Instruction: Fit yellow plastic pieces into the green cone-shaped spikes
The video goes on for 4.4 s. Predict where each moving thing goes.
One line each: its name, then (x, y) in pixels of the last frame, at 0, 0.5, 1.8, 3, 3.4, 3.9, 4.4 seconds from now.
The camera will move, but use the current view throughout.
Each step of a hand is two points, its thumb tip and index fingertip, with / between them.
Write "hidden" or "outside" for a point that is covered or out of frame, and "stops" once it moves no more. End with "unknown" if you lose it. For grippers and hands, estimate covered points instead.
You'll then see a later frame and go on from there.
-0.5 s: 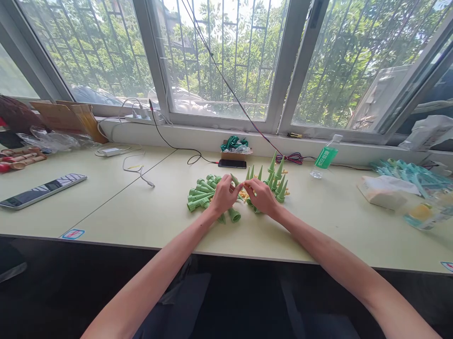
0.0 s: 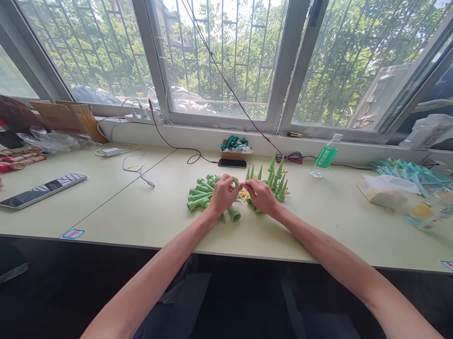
green cone-shaped spike: (236, 182) (244, 179) (241, 182) (243, 188) (244, 187) stops
left hand: (245, 185)/(240, 185) (237, 178)/(240, 182) (239, 177)/(236, 190) (243, 182)/(238, 183) (245, 185)/(240, 181) (244, 181)/(240, 179) (243, 180)/(241, 183)
right hand: (246, 185)/(243, 188) (253, 180)/(249, 181) (252, 183)/(246, 183) (253, 182)/(248, 184) stops

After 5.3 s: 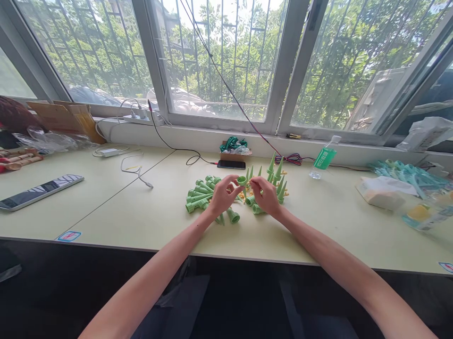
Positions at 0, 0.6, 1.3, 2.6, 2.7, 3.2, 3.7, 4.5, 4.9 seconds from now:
left hand: (246, 186)/(241, 181) (237, 178)/(241, 198) (235, 176)/(239, 200) (246, 189)/(241, 186) (246, 188)/(241, 184) (238, 179)/(239, 198) (239, 180)/(240, 197) (245, 189)/(239, 187) (246, 188)/(239, 187)

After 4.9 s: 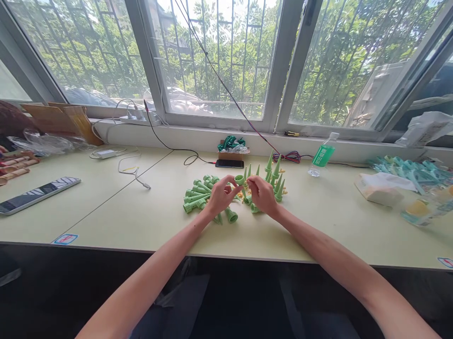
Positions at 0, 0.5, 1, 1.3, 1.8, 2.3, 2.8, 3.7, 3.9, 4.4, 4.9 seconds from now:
left hand: (244, 187)/(237, 186) (233, 176)/(237, 199) (232, 173)/(238, 200) (233, 176)/(240, 201) (238, 179)/(233, 198) (242, 185)/(238, 192) (245, 189)/(241, 187) (244, 186)/(242, 186) (238, 180)/(239, 182) (237, 178)/(239, 201) (239, 180)/(241, 201)

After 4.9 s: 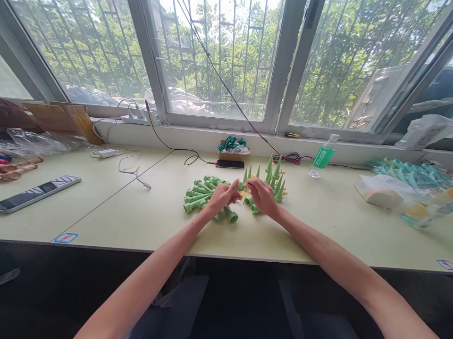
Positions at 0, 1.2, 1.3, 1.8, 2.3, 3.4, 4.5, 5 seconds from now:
left hand: (240, 180)/(241, 201) (246, 192)/(237, 190) (246, 191)/(238, 188) (245, 190)/(240, 186) (243, 185)/(239, 182) (237, 177)/(244, 199) (245, 190)/(245, 185) (246, 190)/(245, 183)

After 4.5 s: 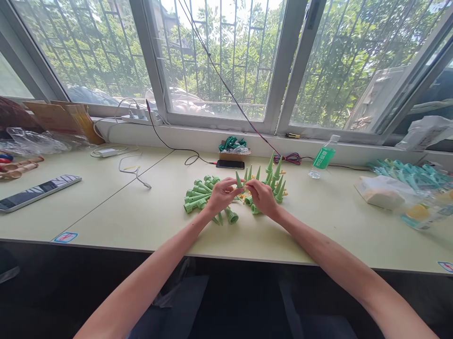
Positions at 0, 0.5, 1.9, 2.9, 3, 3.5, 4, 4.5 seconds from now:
green cone-shaped spike: (239, 181) (237, 180) (237, 187) (242, 192) (241, 192) (242, 189) (244, 186) (241, 188)
left hand: (246, 190)/(246, 185) (246, 190)/(245, 184) (236, 176)/(240, 205) (244, 185)/(240, 200) (244, 186)/(237, 199) (246, 193)/(236, 197) (242, 183)/(241, 193) (234, 174)/(238, 202)

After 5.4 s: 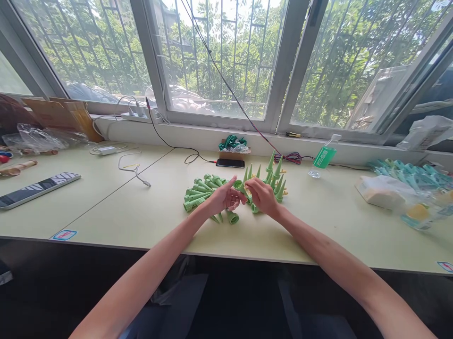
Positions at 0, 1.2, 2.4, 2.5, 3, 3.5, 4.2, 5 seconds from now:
left hand: (237, 175)/(244, 200) (247, 190)/(241, 193) (235, 173)/(239, 192) (238, 174)/(242, 198) (245, 184)/(242, 197) (246, 189)/(237, 194) (247, 190)/(246, 186) (239, 177)/(244, 198)

